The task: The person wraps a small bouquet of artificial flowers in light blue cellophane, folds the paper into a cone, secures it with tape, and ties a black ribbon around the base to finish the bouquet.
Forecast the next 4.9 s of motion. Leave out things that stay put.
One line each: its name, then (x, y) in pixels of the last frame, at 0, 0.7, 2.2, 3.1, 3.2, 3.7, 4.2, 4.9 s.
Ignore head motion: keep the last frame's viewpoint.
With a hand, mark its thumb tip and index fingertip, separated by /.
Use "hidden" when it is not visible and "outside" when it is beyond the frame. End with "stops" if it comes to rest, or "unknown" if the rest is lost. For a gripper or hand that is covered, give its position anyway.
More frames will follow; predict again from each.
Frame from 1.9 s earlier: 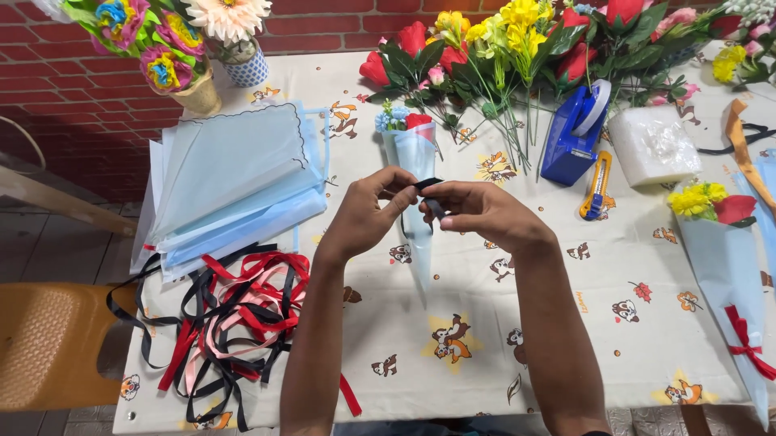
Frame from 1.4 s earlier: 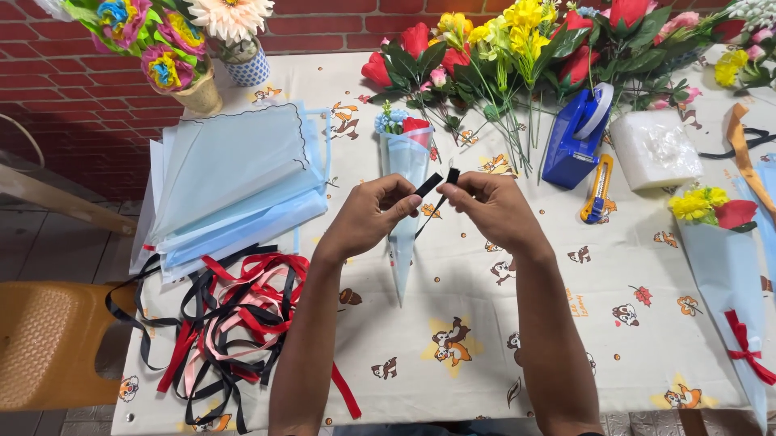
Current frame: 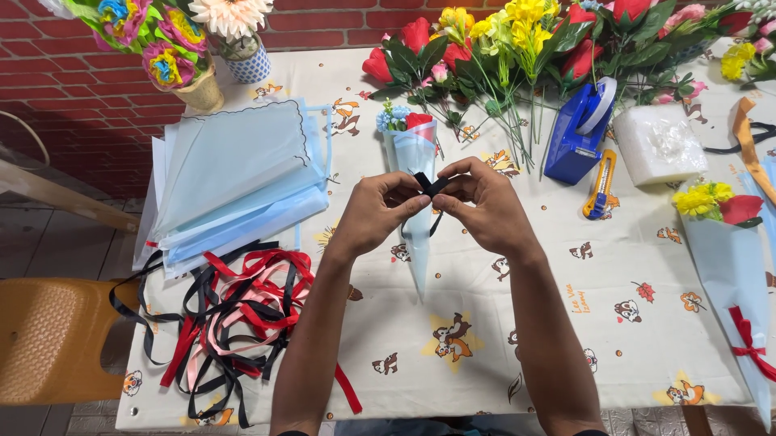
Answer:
blue-wrapped bouquet with red and blue flowers: (412, 172) (412, 172) (412, 172) (410, 187) stops
black ribbon: (430, 190) (428, 194) (417, 199) (414, 231) stops
left hand: (428, 201)/(427, 190) (429, 201)/(425, 195) (403, 195)/(400, 192) (402, 237)/(399, 220) (401, 240)/(398, 224) (393, 239)/(392, 232) (398, 226)/(396, 227) (399, 234)/(394, 235)
right hand: (436, 202)/(438, 179) (432, 193)/(434, 178) (442, 208)/(439, 203) (429, 242)/(427, 229) (432, 240)/(428, 232) (443, 238)/(436, 236) (440, 237)/(435, 233) (429, 241)/(431, 240)

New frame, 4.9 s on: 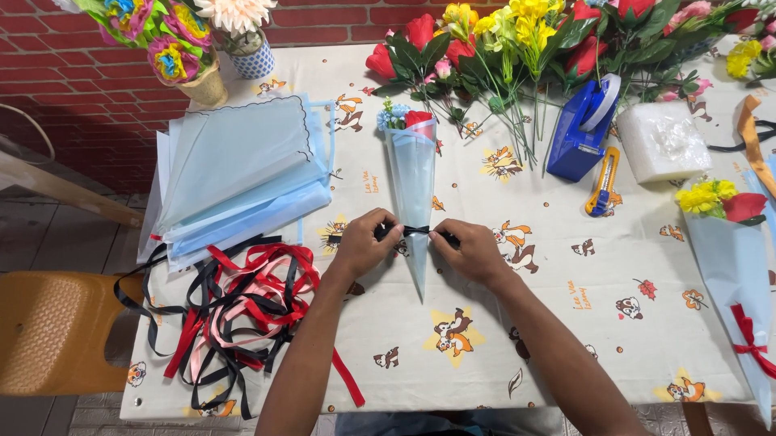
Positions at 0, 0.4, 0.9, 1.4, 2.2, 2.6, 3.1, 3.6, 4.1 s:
left hand: (402, 229)/(397, 230) (404, 229)/(401, 234) (413, 233)/(406, 238) (413, 235)/(414, 237) (417, 242)/(418, 233) stops
right hand: (432, 236)/(434, 235) (434, 235)/(438, 238) (438, 243)/(448, 250) (435, 237)/(430, 239) (430, 241)/(426, 233) (432, 238)/(425, 227) (428, 244)/(428, 236) (429, 232)/(428, 233) (425, 243)/(423, 237)

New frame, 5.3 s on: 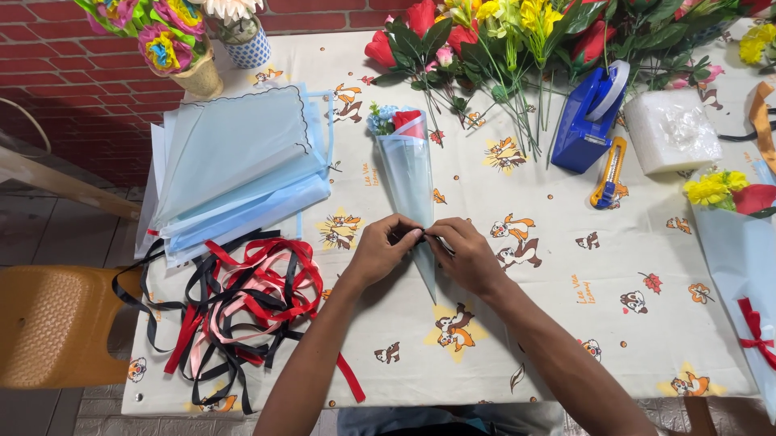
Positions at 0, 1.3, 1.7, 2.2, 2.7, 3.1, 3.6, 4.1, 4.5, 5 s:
black ribbon: (424, 235) (417, 237) (416, 234) (418, 234) (421, 232) (425, 226) (421, 228) (417, 234) (415, 236) (426, 253)
left hand: (417, 233)/(420, 229) (401, 223)/(402, 224) (394, 215)/(395, 219) (394, 213)/(394, 218) (418, 232)/(401, 240) (424, 229)/(408, 221) (412, 224)/(399, 215) (435, 236)/(412, 217) (433, 236)/(414, 216) (412, 212)/(397, 187)
right hand: (431, 236)/(428, 233) (447, 242)/(435, 251) (445, 245)/(442, 253) (446, 247)/(442, 254) (422, 254)/(442, 221) (425, 261)/(450, 220) (423, 271)/(439, 238) (413, 280)/(434, 246) (414, 282)/(431, 249) (425, 303)/(429, 296)

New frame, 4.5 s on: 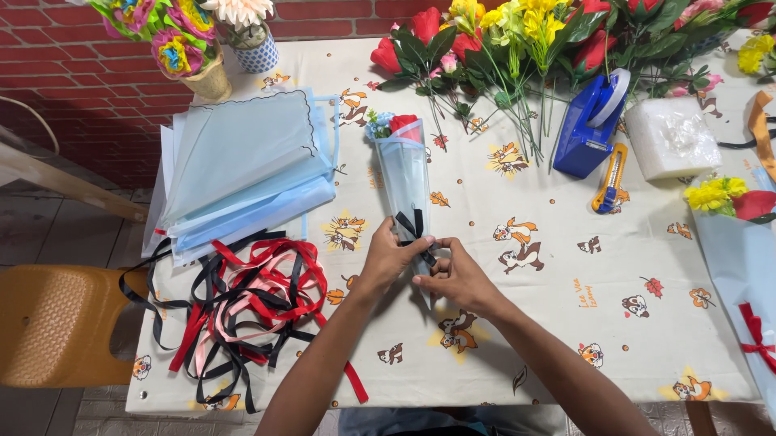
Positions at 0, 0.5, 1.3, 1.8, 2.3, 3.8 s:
blue-wrapped bouquet with red and blue flowers: (406, 188) (406, 193) (410, 162) (386, 161) (372, 158) (475, 210)
black ribbon: (417, 237) (428, 253) (442, 232) (437, 222) (430, 219) (489, 286)
left hand: (435, 236)/(416, 218) (415, 213)/(400, 188) (429, 170)/(370, 90) (400, 158)/(330, 86) (372, 131)/(304, 90) (494, 180)/(447, 123)
right hand: (416, 282)/(433, 250) (427, 303)/(430, 296) (441, 262)/(440, 264) (447, 263)/(441, 259) (450, 263)/(448, 262) (477, 236)/(458, 205)

